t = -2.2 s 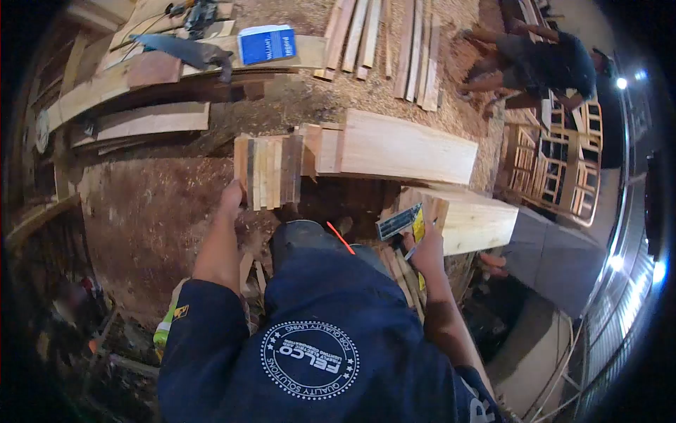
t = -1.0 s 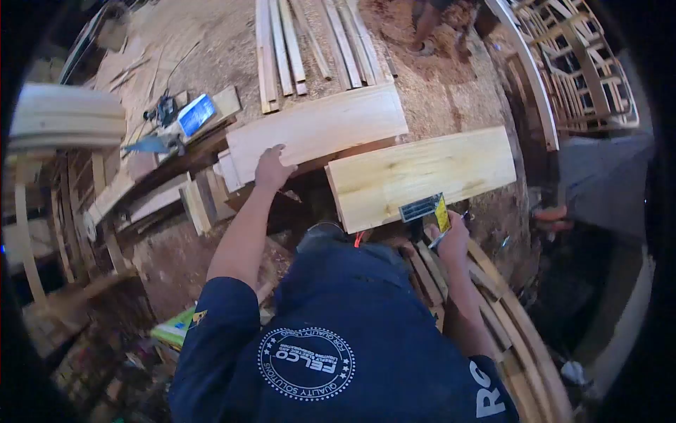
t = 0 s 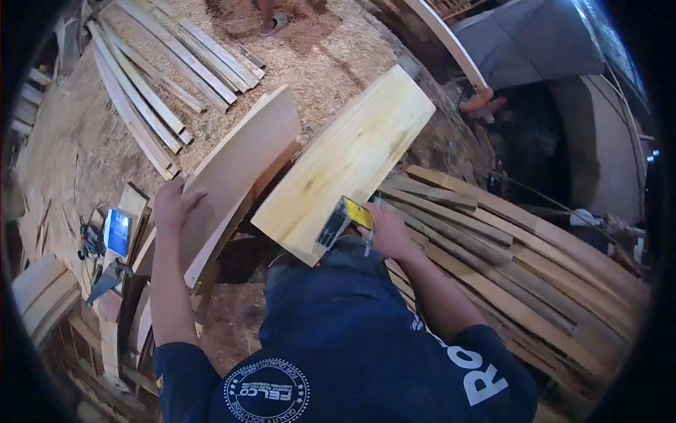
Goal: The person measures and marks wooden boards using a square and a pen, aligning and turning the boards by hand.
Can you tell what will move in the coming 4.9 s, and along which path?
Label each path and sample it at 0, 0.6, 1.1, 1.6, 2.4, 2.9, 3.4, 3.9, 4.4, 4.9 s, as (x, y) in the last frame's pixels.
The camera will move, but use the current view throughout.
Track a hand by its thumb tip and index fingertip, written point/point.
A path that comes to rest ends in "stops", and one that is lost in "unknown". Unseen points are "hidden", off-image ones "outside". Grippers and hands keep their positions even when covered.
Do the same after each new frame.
try square with yellow blade: (351, 215) (354, 179) (367, 172) stops
pen: (371, 235) (388, 164) (443, 183) (440, 186) (442, 114) (451, 103) (426, 84) (433, 73) (428, 70) (448, 86)
pale pinkish wooden board: (235, 169) (306, 129) (353, 131) (351, 130) (343, 125) (357, 133) (359, 127) (348, 137) (342, 141) (360, 130)
left hand: (204, 195)/(183, 197) (348, 173)/(318, 186) (385, 156)/(367, 150) (343, 171)/(333, 168) (366, 148)/(356, 143) (380, 142)/(360, 137) (375, 146)/(356, 143) stops
right hand: (362, 231)/(366, 207) (386, 178)/(379, 160) (439, 176)/(440, 162) (426, 181)/(422, 172) (420, 115)/(413, 112) (436, 102)/(431, 98) (418, 76)/(413, 70) (419, 67)/(415, 61) (418, 60)/(410, 60) (431, 83)/(428, 83)

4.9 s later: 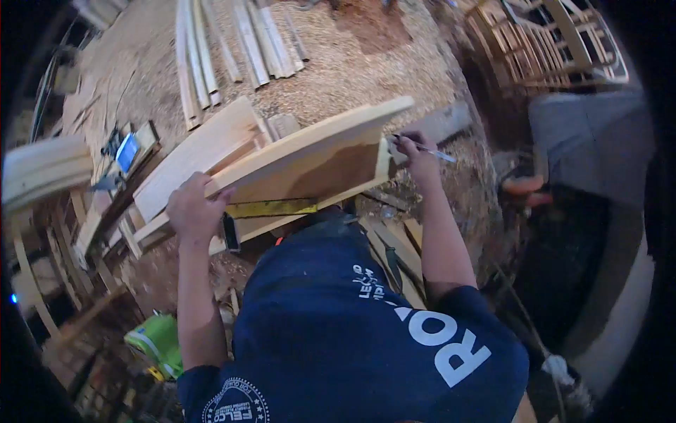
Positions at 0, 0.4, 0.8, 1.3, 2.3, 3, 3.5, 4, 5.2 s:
pen: (428, 151) (407, 141) (403, 140) (403, 138) (403, 138) (408, 140) (349, 181) (222, 222) (189, 233)
pale pinkish wooden board: (296, 164) (308, 156) (310, 154) (311, 154) (308, 154) (309, 153) (267, 172) (178, 218) (157, 233)
left hand: (232, 192)/(206, 183) (231, 189)/(203, 181) (230, 188)/(202, 180) (231, 189)/(204, 181) (230, 188)/(202, 181) (230, 190)/(203, 180) (193, 204)/(173, 199) (137, 231)/(143, 227) (138, 232)/(145, 230)
right hand: (402, 140)/(401, 138) (386, 136)/(385, 130) (385, 136)/(384, 129) (385, 135)/(384, 128) (386, 135)/(385, 128) (388, 138)/(387, 132) (322, 180)/(322, 177) (203, 232)/(206, 221) (178, 233)/(172, 225)

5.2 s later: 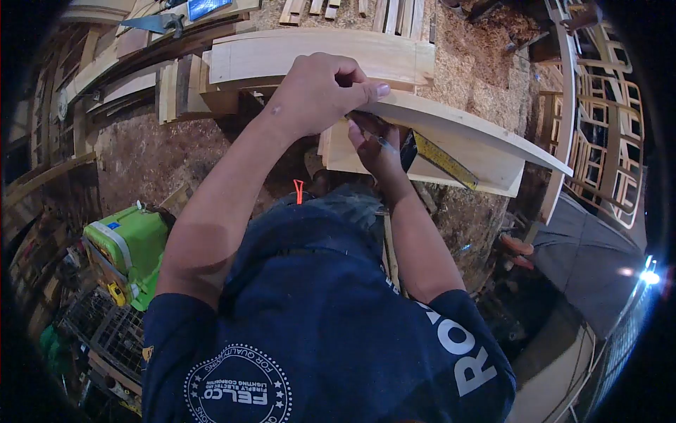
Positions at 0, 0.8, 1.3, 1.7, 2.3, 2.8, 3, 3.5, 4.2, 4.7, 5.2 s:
try square with yellow blade: (435, 157) (435, 157) (435, 157) (435, 157) (435, 157) (449, 167) (452, 168) (429, 156) (427, 159) (433, 161) (507, 149)
pen: (378, 139) (380, 138) (380, 138) (382, 138) (451, 194) (485, 206) (486, 190) (474, 185) (469, 177) (468, 192) (507, 212)
pale pinkish wooden board: (459, 132) (460, 132) (461, 132) (463, 131) (465, 134) (462, 134) (456, 134) (381, 43) (345, 55) (341, 45) (341, 45)
left hand: (385, 92)/(360, 94) (386, 92)/(357, 97) (387, 92)/(357, 95) (385, 91)/(355, 94) (462, 155)/(457, 117) (503, 131)/(500, 124) (505, 149)/(499, 130) (396, 43)/(392, 11) (370, 45)/(366, 30) (433, 149)/(433, 119) (510, 134)/(513, 116)
right hand: (351, 126)/(350, 112) (352, 125)/(350, 111) (351, 126)/(350, 111) (356, 134)/(355, 122) (424, 184)/(418, 179) (471, 192)/(470, 180) (480, 181)/(483, 165) (460, 190)/(478, 167) (455, 182)/(472, 158) (460, 193)/(473, 180) (505, 206)/(516, 198)

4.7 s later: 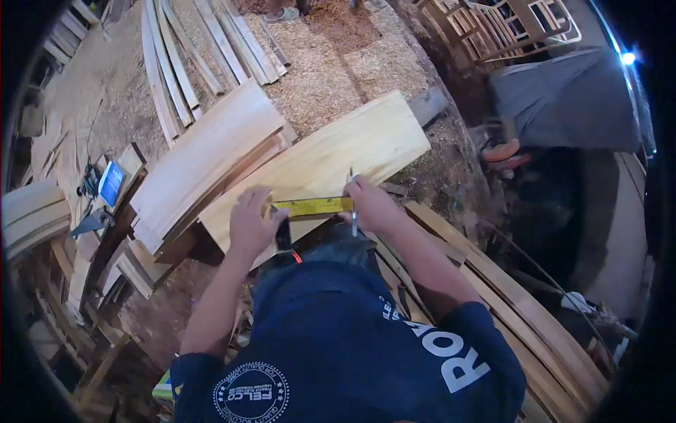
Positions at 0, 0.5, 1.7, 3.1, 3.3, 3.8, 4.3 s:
try square with yellow blade: (304, 208) (370, 122) (388, 118) (391, 118) (392, 119) (316, 75) (240, 209)
pen: (353, 206) (421, 176) (439, 127) (428, 96) (454, 144) (455, 138) (274, 160)
left hand: (283, 212)/(266, 187) (356, 112)/(347, 93) (382, 97)/(372, 83) (382, 97)/(368, 85) (381, 97)/(368, 84) (291, 96)/(278, 107) (247, 170)/(262, 171)
right hand: (346, 214)/(349, 193) (414, 174)/(421, 156) (428, 118)/(420, 116) (412, 89)/(408, 94) (440, 138)/(436, 140) (441, 128)/(431, 126) (249, 169)/(248, 166)

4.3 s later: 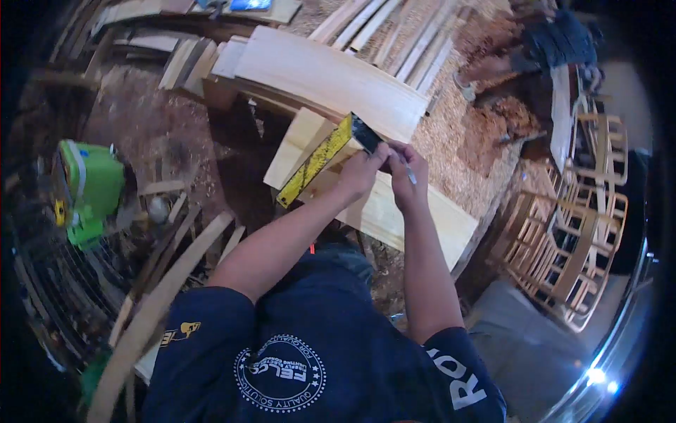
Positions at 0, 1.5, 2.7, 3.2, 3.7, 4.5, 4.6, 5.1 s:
try square with yellow blade: (326, 150) (300, 147) (310, 137) (307, 130) (300, 145) (445, 238) (440, 235) (403, 219)
pen: (407, 169) (372, 122) (282, 145) (260, 170) (343, 116) (456, 267) (457, 261) (430, 246)
yellowish wooden board: (375, 196) (375, 196) (375, 196) (375, 196) (375, 196) (369, 195) (369, 192) (334, 173)
left hand: (389, 149)/(386, 161) (351, 157)/(342, 129) (355, 157)/(344, 128) (348, 160)/(340, 130) (346, 165)/(346, 143) (290, 152)/(280, 144) (289, 152)/(277, 146) (262, 129)/(257, 128)
right hand: (389, 150)/(385, 146) (356, 115)/(358, 102) (276, 159)/(279, 153) (271, 164)/(272, 159) (328, 115)/(335, 106) (442, 262)/(459, 267) (444, 258)/(461, 260) (419, 244)/(435, 243)

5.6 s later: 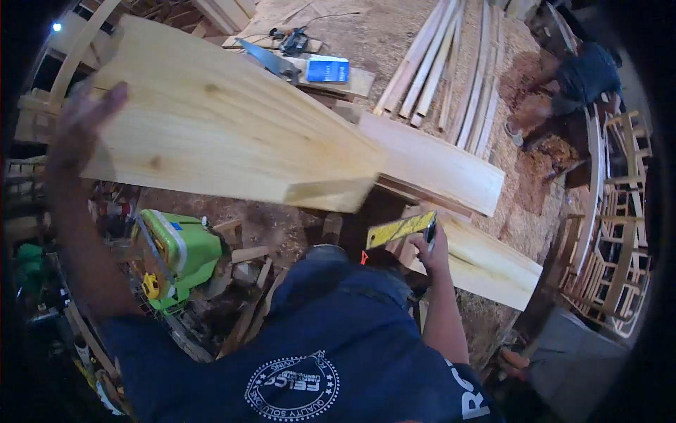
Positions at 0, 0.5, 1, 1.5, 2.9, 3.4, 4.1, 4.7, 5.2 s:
try square with yellow blade: (409, 226) (401, 234) (388, 251) (385, 251) (454, 320) (434, 320) (481, 319) (469, 321) (487, 279)
pen: (429, 241) (426, 249) (406, 265) (408, 264) (449, 350) (429, 350) (482, 344) (470, 348) (498, 300)
pale pinkish wooden board: (433, 162) (433, 162) (433, 162) (433, 162) (435, 167) (434, 173) (505, 233) (494, 272) (494, 261)
yellowish wooden board: (227, 127) (177, 110) (251, 135) (265, 135) (272, 135) stops
left hand: (120, 90)/(114, 75) (159, 95)/(148, 91) (244, 134)/(236, 133) (260, 141)/(259, 139) (426, 149)/(426, 130) (438, 160)/(428, 140) (515, 263)/(513, 237) (508, 283)/(514, 270) (510, 279)/(513, 268)
right hand: (416, 238)/(424, 227) (415, 245)/(426, 230) (391, 261)/(407, 252) (398, 262)/(412, 253) (447, 343)/(459, 345) (430, 343)/(441, 346) (481, 341)/(492, 337) (470, 345)/(483, 338) (490, 299)/(502, 289)

